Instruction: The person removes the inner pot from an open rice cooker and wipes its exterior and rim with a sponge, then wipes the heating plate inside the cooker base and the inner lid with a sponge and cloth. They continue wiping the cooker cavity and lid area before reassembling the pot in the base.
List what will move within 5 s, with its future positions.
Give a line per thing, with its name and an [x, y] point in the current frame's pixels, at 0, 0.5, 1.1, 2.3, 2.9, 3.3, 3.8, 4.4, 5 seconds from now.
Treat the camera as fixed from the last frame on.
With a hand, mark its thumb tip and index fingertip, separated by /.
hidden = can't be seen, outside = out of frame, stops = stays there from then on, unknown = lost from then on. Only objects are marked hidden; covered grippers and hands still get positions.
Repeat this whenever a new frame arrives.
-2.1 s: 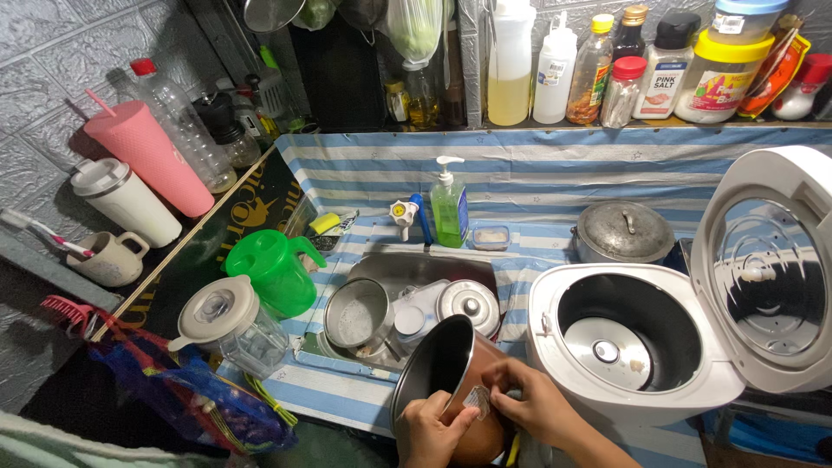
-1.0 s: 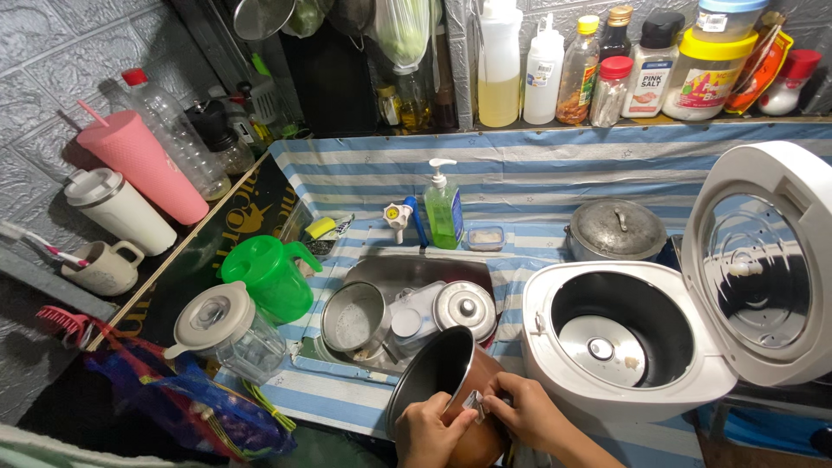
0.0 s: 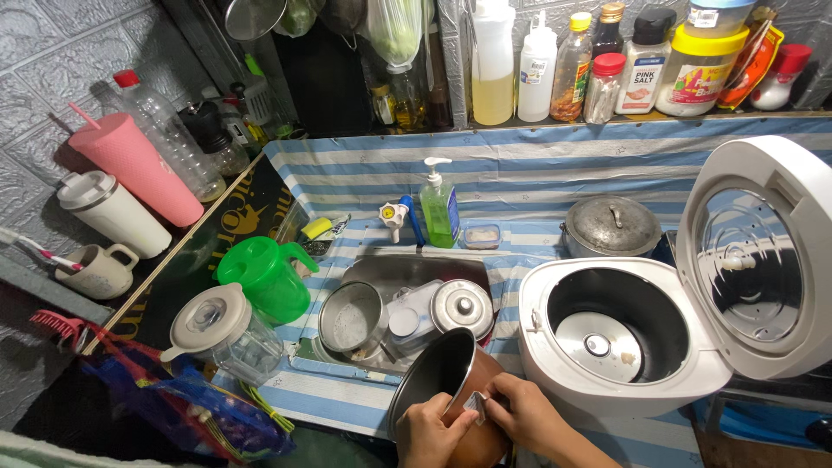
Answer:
copper-colored rice cooker inner pot: [449, 396] [445, 412] [442, 394] [450, 390] [472, 369] [473, 375] [454, 381] [471, 397] [466, 399]
gray and yellow cloth: [515, 456] [521, 450] hidden [477, 424] [525, 437] [534, 419] [512, 433] [534, 431] [533, 448]
left hand: [477, 415]/[448, 414] [469, 425]/[449, 411] [469, 412]/[446, 411] [465, 416]/[444, 416] [464, 404]/[452, 409] [470, 402]/[449, 414] [467, 406]/[447, 408] [462, 411]/[451, 406] [476, 415]/[461, 413]
right hand: [485, 402]/[487, 400] [488, 405]/[495, 410] [479, 427]/[483, 415] [490, 417]/[477, 401] [458, 445]/[461, 442] [533, 409]/[534, 393] [472, 405]/[496, 358] [490, 355]/[508, 348] [490, 390]/[496, 387]

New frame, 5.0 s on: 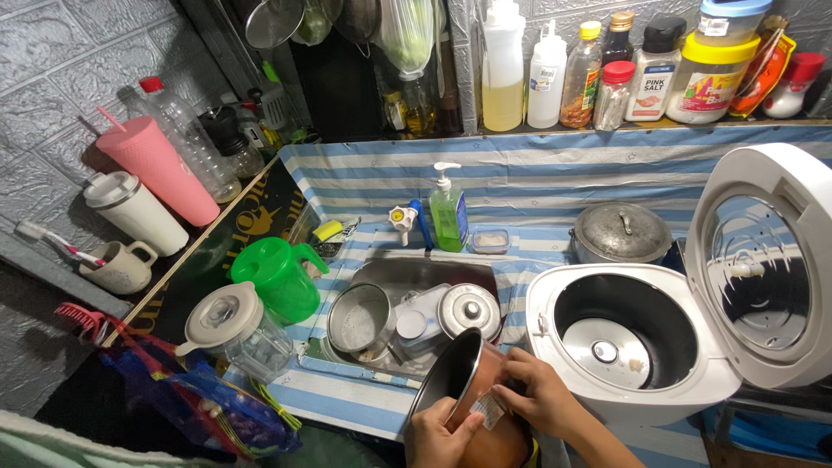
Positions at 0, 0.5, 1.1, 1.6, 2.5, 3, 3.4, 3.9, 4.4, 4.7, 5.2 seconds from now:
copper-colored rice cooker inner pot: [471, 400] [469, 408] [470, 411] [474, 415] [468, 404] [470, 417] [475, 401] [448, 392] [459, 401] [474, 404] [455, 391]
gray and yellow cloth: [537, 450] [531, 460] [536, 461] [543, 445] [540, 447] [538, 449] [523, 400] [465, 371] [486, 368] [513, 368] [460, 370]
left hand: [481, 416]/[465, 414] [471, 412]/[451, 419] [469, 414]/[448, 431] [479, 427]/[464, 432] [462, 404]/[445, 413] [463, 421]/[441, 436] [461, 392]/[439, 406] [435, 382]/[427, 406] [445, 387]/[432, 410] [450, 389]/[438, 406] [435, 382]/[433, 407]
right hand: [495, 391]/[501, 389] [483, 393]/[498, 388] [478, 426]/[507, 399] [488, 404]/[520, 396] [467, 411]/[473, 404] [480, 358]/[487, 356] [499, 342]/[503, 338] [468, 384]/[460, 347] [490, 359]/[478, 336] [515, 338]/[508, 337] [468, 396]/[462, 370]

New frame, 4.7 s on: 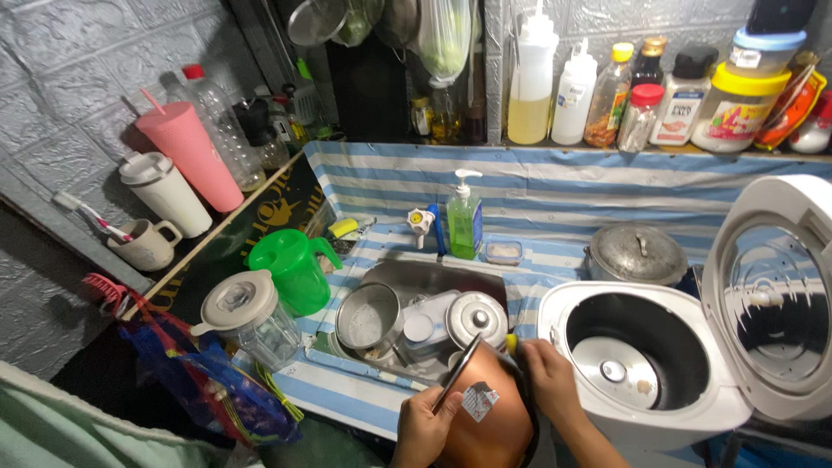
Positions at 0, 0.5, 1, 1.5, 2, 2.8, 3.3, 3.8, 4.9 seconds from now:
copper-colored rice cooker inner pot: [482, 409] [466, 395] [485, 403] [480, 406] [492, 407] [495, 417] [505, 415] [468, 400] [479, 402]
gray and yellow cloth: [523, 377] [472, 373] [515, 371] [480, 401] [524, 378] [545, 383] [546, 377] [476, 382] [486, 382]
left hand: [461, 392]/[447, 408] [446, 384]/[441, 409] [465, 412]/[448, 421] [466, 409]/[458, 413] [466, 429]/[456, 434] [439, 428]/[435, 438] [461, 391]/[443, 405] [445, 399]/[434, 410] [448, 404]/[440, 410]
right hand: [527, 348]/[520, 347] [478, 400]/[475, 373] [516, 356]/[501, 344] [489, 419]/[480, 401] [528, 371]/[510, 356] [534, 362]/[527, 374] [545, 343]/[534, 353] [485, 406]/[478, 380] [498, 406]/[487, 380]

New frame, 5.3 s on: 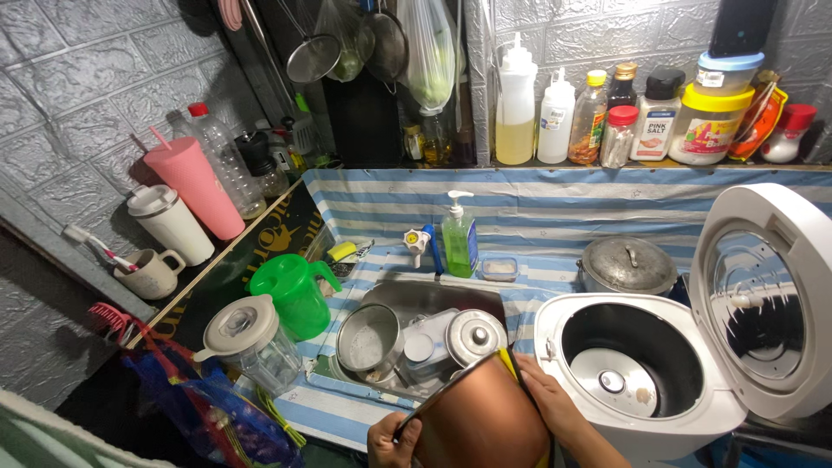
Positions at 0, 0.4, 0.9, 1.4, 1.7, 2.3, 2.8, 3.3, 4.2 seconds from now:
copper-colored rice cooker inner pot: [478, 419] [479, 414] [482, 435] [485, 428] [476, 425] [481, 437] [479, 423] [487, 436] [493, 440]
gray and yellow cloth: [523, 383] [524, 372] [521, 409] [515, 390] [506, 401] [523, 397] [503, 408] [533, 400] [556, 422]
left hand: [415, 420]/[411, 437] [411, 412]/[411, 431] [428, 430]/[421, 441] [455, 426]/[446, 396] [466, 407]/[447, 411] [457, 427]/[441, 404] [476, 415]/[470, 415] [444, 406]/[442, 407] [452, 410]/[441, 416]
right hand: [523, 373]/[504, 359] [533, 371]/[519, 358] [503, 393]/[498, 390] [508, 395]/[516, 397] [496, 404]/[505, 401] [510, 395]/[514, 399] [494, 415]/[501, 405] [521, 396]/[526, 399] [542, 394]/[544, 401]

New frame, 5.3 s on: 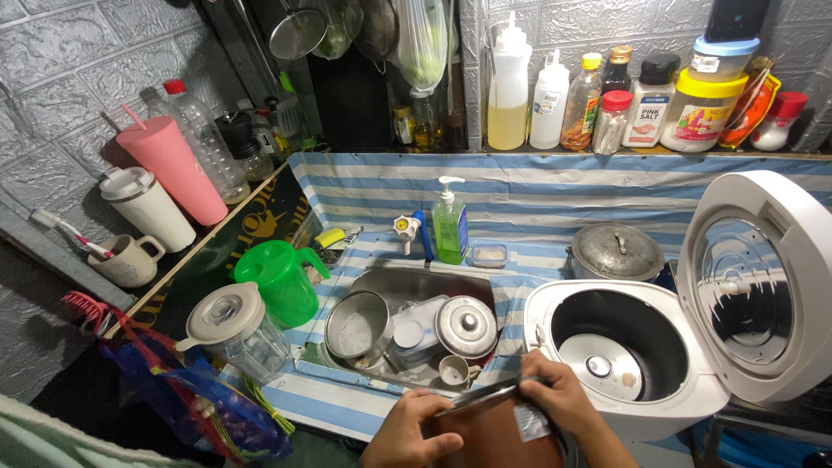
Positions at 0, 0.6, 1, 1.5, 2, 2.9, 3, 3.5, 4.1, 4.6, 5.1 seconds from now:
copper-colored rice cooker inner pot: [497, 429] [475, 415] [470, 408] [449, 370] [478, 375] [465, 363] [462, 364] [452, 360] [462, 350] [462, 357] [460, 357]
gray and yellow cloth: [559, 429] [492, 390] [516, 398] [501, 375] [530, 369] [583, 359] [581, 374] [567, 384] [577, 367] [578, 388] [632, 402]
left hand: [456, 444]/[452, 417] [447, 411]/[438, 418] [421, 404]/[417, 417] [405, 386]/[418, 381] [431, 405]/[435, 390] [483, 413]/[465, 400] [484, 414]/[471, 401] [482, 411]/[482, 386] [498, 404]/[512, 353] [502, 404]/[510, 356] [506, 403]/[508, 351]
right hand: [519, 385]/[526, 391] [510, 387]/[498, 380] [525, 372]/[504, 361] [501, 402]/[501, 354] [518, 358]/[502, 350] [572, 381]/[581, 349] [544, 376]/[551, 343] [558, 409]/[551, 377] [536, 367]/[543, 332] [575, 420]/[564, 388] [639, 344]/[636, 350]

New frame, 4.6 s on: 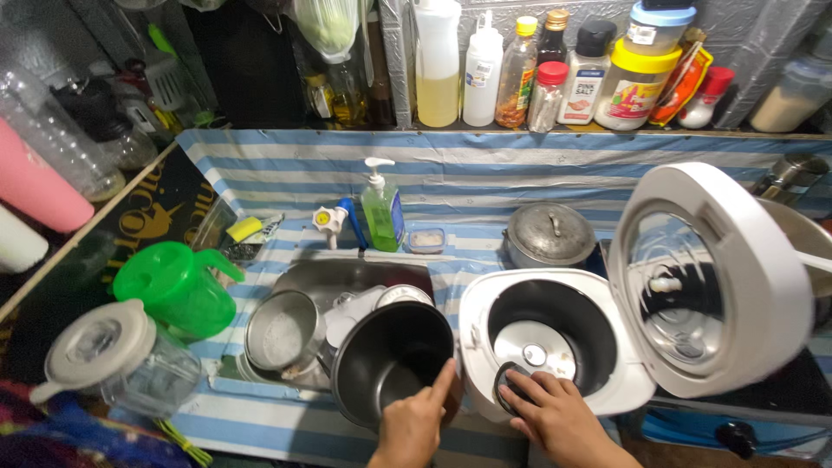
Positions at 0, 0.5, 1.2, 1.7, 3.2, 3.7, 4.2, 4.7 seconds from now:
copper-colored rice cooker inner pot: [397, 367] [393, 372] [396, 338] [396, 339] [395, 343] [344, 361] [335, 368] [359, 355]
gray and yellow cloth: [516, 387] [567, 390] [530, 353] [538, 362] [515, 347] [460, 339] [453, 352] [493, 349]
left hand: [441, 411]/[447, 360] [444, 413]/[445, 359] [430, 380]/[448, 334] [433, 379]/[449, 335] [426, 382]/[435, 331] [385, 389]/[381, 332] [376, 394]/[369, 336] [396, 381]/[404, 343]
right hand: [514, 421]/[503, 388] [574, 332]/[571, 336] [535, 285]/[540, 278] [547, 304]/[545, 301] [515, 294]/[509, 279] [439, 288]/[435, 282] [412, 283]/[429, 286] [503, 290]/[497, 284]

